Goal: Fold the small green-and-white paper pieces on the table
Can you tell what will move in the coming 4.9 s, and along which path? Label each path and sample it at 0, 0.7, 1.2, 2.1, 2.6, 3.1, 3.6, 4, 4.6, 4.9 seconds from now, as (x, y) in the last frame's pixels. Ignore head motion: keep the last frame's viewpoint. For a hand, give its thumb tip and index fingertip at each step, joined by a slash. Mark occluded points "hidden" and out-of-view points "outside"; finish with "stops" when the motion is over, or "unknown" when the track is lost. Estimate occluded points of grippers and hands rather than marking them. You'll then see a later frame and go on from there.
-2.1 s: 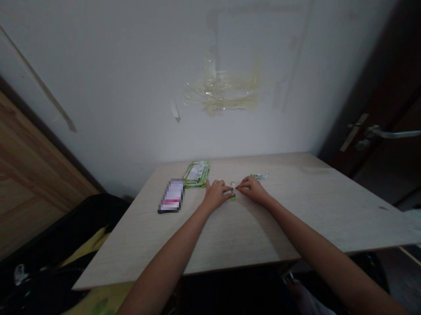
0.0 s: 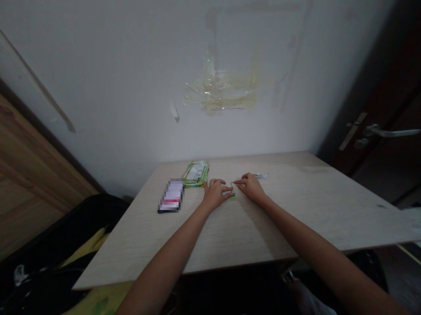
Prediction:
right hand: (237, 184)/(234, 182) (235, 186)/(235, 185) (235, 190)/(235, 185) (236, 200)/(234, 185) (238, 192)/(236, 190) (236, 186)/(235, 185) (235, 186)/(233, 181) (236, 187)/(234, 185) (235, 188)/(235, 186) (235, 192)/(235, 186)

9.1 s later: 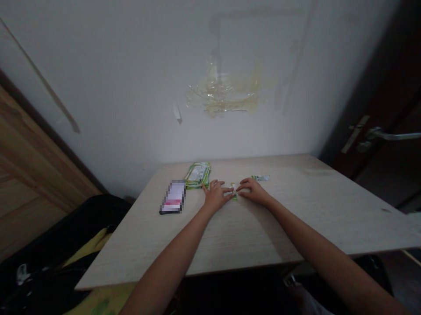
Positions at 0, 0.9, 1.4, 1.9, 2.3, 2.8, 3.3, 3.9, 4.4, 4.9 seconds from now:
right hand: (239, 194)/(237, 191) (239, 186)/(236, 182) (240, 187)/(236, 182) (240, 187)/(238, 186) stops

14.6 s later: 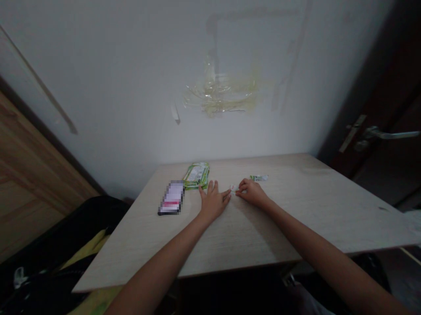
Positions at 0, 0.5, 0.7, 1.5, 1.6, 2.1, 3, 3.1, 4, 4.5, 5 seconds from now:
left hand: (231, 196)/(231, 189) (231, 196)/(231, 190) (231, 196)/(231, 189) (229, 194)/(228, 192) (230, 195)/(228, 193) (228, 192)/(227, 192) (226, 188)/(225, 188) (226, 188)/(225, 188) (228, 193)/(228, 190) stops
right hand: (237, 193)/(238, 193) (237, 193)/(238, 193) (237, 193)/(238, 191) (237, 195)/(234, 185) (237, 196)/(233, 185) (237, 188)/(236, 187) (237, 187)/(235, 186) (237, 188)/(236, 187) (240, 190)/(235, 189) (237, 193)/(235, 194) (237, 193)/(236, 193)

